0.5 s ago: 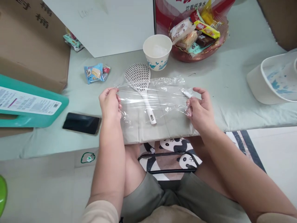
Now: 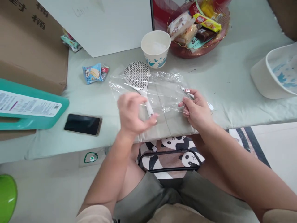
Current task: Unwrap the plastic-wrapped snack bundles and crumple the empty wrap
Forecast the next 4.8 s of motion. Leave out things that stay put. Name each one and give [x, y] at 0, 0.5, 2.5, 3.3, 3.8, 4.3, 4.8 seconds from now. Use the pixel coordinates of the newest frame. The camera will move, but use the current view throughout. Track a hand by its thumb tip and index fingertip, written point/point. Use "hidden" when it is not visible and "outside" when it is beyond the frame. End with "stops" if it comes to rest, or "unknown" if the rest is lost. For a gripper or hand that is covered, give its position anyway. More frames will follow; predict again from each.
clear plastic wrap sheet: [153, 92] [155, 90] [165, 155] [176, 187] [178, 190] [177, 186] [178, 218]
left hand: [150, 109]/[143, 101] [137, 110]/[144, 98] [139, 133]/[143, 137] [135, 172]/[140, 176] [142, 183]/[138, 170] [142, 185]/[142, 173] [130, 198]/[133, 197]
right hand: [180, 97]/[185, 92] [182, 93]/[188, 91] [174, 170]/[170, 160] [221, 191]/[219, 194] [216, 192]/[224, 172] [210, 189]/[211, 174] outside/[223, 203]

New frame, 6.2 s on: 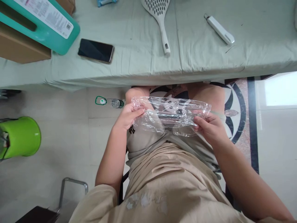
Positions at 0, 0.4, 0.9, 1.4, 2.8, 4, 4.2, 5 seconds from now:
clear plastic wrap sheet: [170, 115] [176, 117] [175, 119] [174, 118] [163, 116] [191, 140] [202, 132] [182, 149]
left hand: [147, 108]/[143, 106] [152, 127]/[155, 113] [145, 116]/[142, 115] [149, 115]/[145, 112] [154, 90]/[155, 80] [173, 132]/[181, 118] [173, 134]/[173, 137] [183, 179]/[189, 193]
right hand: [193, 116]/[191, 114] [201, 113]/[200, 112] [203, 116]/[201, 116] [202, 118]/[201, 123] [166, 144]/[161, 140] [207, 157]/[191, 168] [225, 135]/[196, 126] unknown

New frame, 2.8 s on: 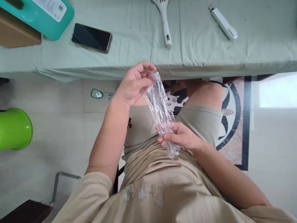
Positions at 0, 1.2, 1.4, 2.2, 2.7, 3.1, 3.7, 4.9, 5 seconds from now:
clear plastic wrap sheet: [161, 110] [188, 134] [199, 127] [179, 144] [175, 123] [180, 130] [181, 126] stops
left hand: [152, 83]/[154, 71] [170, 127]/[178, 113] [169, 130]/[169, 132] [179, 172]/[184, 186] [174, 104]/[179, 114] [177, 115]/[179, 130] [172, 146]/[170, 152] [173, 113]/[177, 124] [171, 113]/[180, 119]
right hand: [162, 138]/[158, 134] [204, 150]/[188, 161] [224, 129]/[194, 119] unknown

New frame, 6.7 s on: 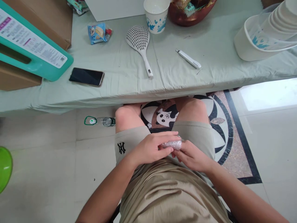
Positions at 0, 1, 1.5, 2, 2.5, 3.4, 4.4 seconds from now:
clear plastic wrap sheet: [172, 145] [170, 138] [171, 136] [169, 138] [171, 139] [157, 53] [153, 9]
left hand: [172, 150]/[181, 139] [172, 143]/[170, 136] [170, 138]/[170, 137] [167, 140]/[168, 140] [171, 141]/[171, 141] [152, 42]/[151, 41] [133, 41]/[134, 43]
right hand: [170, 150]/[173, 160] [170, 140]/[170, 137] [169, 139]/[171, 136] [166, 141]/[168, 138] [169, 142]/[171, 139] [154, 43]/[156, 46] [152, 12]/[155, 15]

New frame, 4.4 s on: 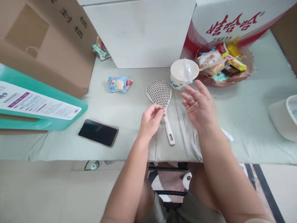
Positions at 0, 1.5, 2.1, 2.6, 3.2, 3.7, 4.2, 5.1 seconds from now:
wrapped blue and green snack bundle: [119, 84] [121, 88] [186, 118] [184, 110] [185, 108] [193, 115] [193, 116] [189, 114]
white utility knife: [226, 134] [226, 134] [226, 134] [214, 121] [202, 131] [206, 131] [206, 132] [202, 137]
left hand: [163, 109]/[164, 110] [112, 110]/[119, 105] [179, 115]/[173, 108] [185, 110]/[178, 97] [194, 124]/[177, 98] [198, 130]/[182, 98] [193, 129]/[190, 109] [190, 128]/[190, 109]
right hand: [191, 91]/[191, 87] [126, 95]/[125, 84] [193, 123]/[179, 120] [210, 127]/[211, 117] [200, 130]/[197, 125] [207, 126]/[201, 121] [200, 132]/[196, 117] [196, 133]/[190, 119]

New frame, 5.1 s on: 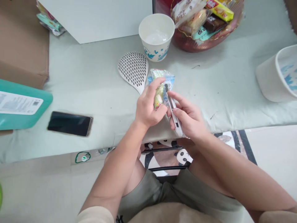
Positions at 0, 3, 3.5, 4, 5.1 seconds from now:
wrapped blue and green snack bundle: [161, 87] [150, 83] [153, 84] [150, 85] [145, 78]
white utility knife: [173, 111] [197, 95] stops
right hand: [170, 109]/[164, 93] [167, 105]/[164, 106] [158, 107]/[158, 107] [160, 107]/[158, 109] [167, 94]/[170, 109]

